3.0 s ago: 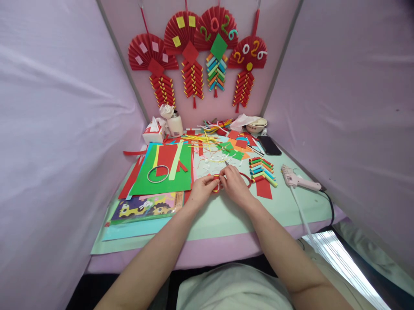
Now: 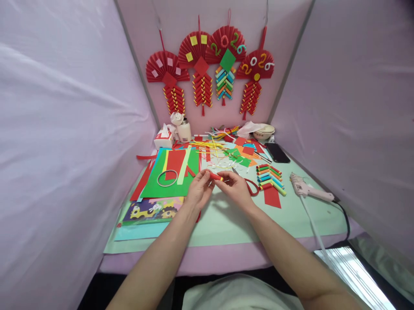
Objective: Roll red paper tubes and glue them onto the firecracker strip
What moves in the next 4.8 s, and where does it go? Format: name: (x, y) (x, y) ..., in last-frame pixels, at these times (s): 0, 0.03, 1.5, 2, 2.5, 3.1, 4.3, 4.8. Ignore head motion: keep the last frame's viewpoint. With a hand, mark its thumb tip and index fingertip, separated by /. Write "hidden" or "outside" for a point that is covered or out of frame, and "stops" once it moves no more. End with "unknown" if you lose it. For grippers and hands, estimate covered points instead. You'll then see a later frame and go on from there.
red paper tube with yellow ends: (216, 177) (216, 177) (214, 178) (212, 177) (214, 178) (217, 184) (219, 186) (224, 183)
thin white rolling stick: hidden hidden (263, 157) (254, 154) (231, 190) (224, 191) (227, 196) (232, 192)
left hand: (209, 173)/(208, 172) (209, 173)/(208, 172) (214, 176)/(213, 175) (210, 175)/(209, 174) (211, 175)/(212, 175) (214, 178)/(217, 176) (219, 181)/(220, 181) (220, 182)/(224, 179)
right hand: (218, 181)/(218, 176) (218, 181)/(218, 176) (264, 152)/(267, 149) (259, 161)/(258, 158) (244, 200)/(237, 192) (230, 197)/(224, 189) (230, 200)/(224, 193) (234, 196)/(229, 191)

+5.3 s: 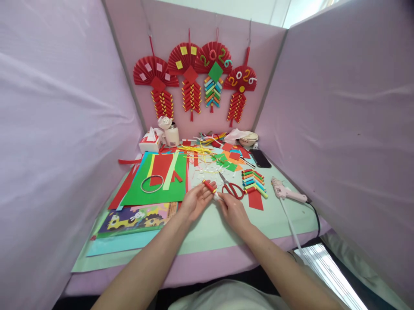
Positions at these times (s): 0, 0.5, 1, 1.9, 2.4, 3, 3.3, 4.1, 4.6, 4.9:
red paper tube with yellow ends: (209, 186) (200, 183) (204, 183) (214, 191) (213, 189) (214, 188) (214, 189) (217, 192) stops
thin white rolling stick: (217, 196) (246, 167) (245, 152) hidden hidden hidden hidden hidden hidden hidden
pink hot glue gun: (283, 190) (283, 190) (283, 190) (283, 190) (283, 189) (296, 183) (283, 191) (238, 201) stops
left hand: (206, 185)/(210, 182) (199, 181)/(197, 180) (203, 182)/(203, 177) (213, 190)/(215, 186) (213, 189)/(214, 186) (213, 190)/(214, 185) (214, 191)/(215, 186) (216, 194)/(217, 190) stops
right hand: (220, 201)/(215, 195) (254, 178)/(251, 173) (246, 154)/(247, 151) (218, 182)/(213, 181) (291, 192)/(288, 184) (297, 190)/(289, 186) (288, 197)/(275, 194) (242, 212)/(234, 215) stops

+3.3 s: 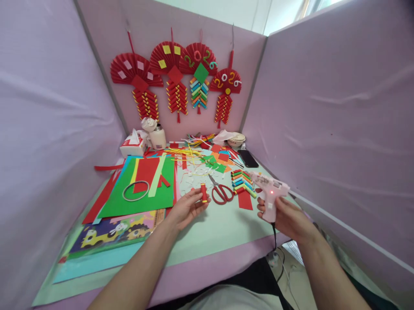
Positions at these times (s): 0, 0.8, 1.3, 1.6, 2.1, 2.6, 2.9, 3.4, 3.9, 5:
pink hot glue gun: (270, 191) (228, 205) (228, 205) (228, 205) (228, 205) (228, 206) (228, 206) (228, 207) (229, 208) (271, 184)
right hand: (275, 197)/(264, 195) (232, 215)/(225, 219) (232, 215)/(225, 216) (233, 216)/(225, 216) (232, 216)/(224, 215) (232, 217)/(224, 216) (232, 218)/(223, 218) (232, 219)/(224, 219) (233, 219)/(224, 220) (272, 189)/(272, 184)

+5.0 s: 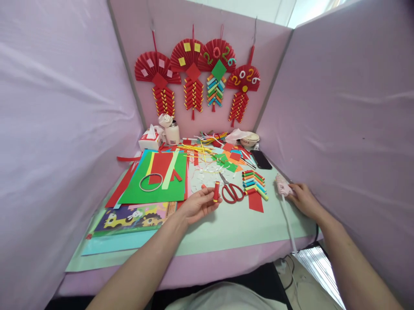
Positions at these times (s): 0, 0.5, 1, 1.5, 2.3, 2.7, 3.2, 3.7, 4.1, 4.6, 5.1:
red paper tube with yellow ends: (216, 192) (227, 188) (250, 193) (265, 192) stops
left hand: (214, 194)/(216, 191) (226, 192)/(227, 189) (249, 194)/(251, 196) (257, 220)/(256, 209) (259, 221)/(259, 212) (258, 221)/(259, 212) (258, 221)/(259, 212) (254, 202)/(257, 195) (252, 194)/(258, 189) stops
right hand: (285, 193)/(285, 188) (261, 195)/(254, 190) (257, 193)/(254, 189) (267, 193)/(266, 193) (265, 195)/(263, 196) (265, 195)/(263, 196) (268, 196)/(266, 195) (274, 198)/(267, 192) (267, 196)/(260, 191) (268, 195)/(261, 189) (262, 200)/(259, 187)

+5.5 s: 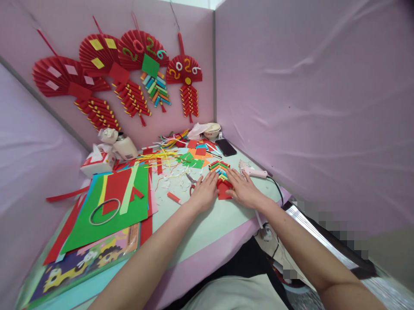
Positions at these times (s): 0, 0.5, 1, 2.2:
left hand: (218, 190)/(220, 176) (222, 194)/(219, 177) (219, 183)/(216, 169) (203, 206)/(206, 194)
right hand: (226, 191)/(224, 172) (226, 194)/(226, 172) (213, 182)/(216, 165) (217, 160)/(217, 155)

